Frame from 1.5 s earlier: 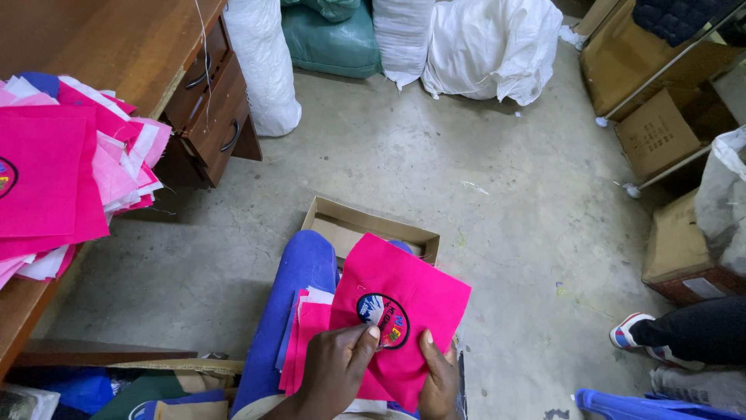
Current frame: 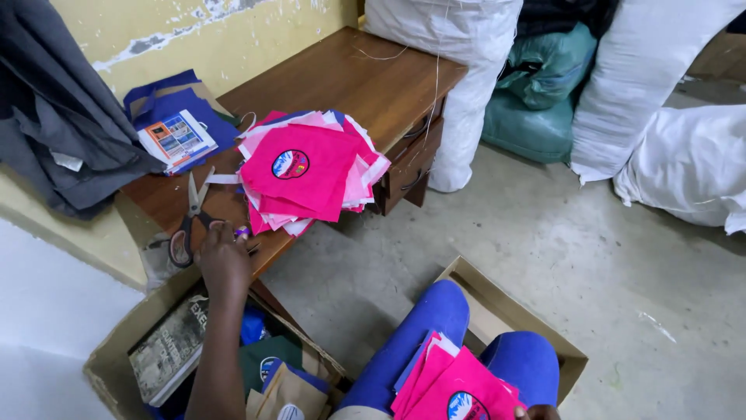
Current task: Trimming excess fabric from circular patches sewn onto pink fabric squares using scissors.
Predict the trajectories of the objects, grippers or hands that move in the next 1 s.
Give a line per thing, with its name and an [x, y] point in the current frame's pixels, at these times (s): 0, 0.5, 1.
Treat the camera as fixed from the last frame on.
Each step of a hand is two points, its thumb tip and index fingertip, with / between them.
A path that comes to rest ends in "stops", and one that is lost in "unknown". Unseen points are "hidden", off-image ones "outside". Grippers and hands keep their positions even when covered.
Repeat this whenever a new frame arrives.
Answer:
pink fabric square with circular patch: hidden [469, 411] [340, 214]
left hand: [242, 239]/[230, 224] [267, 260]/[264, 264] [343, 245]/[343, 254]

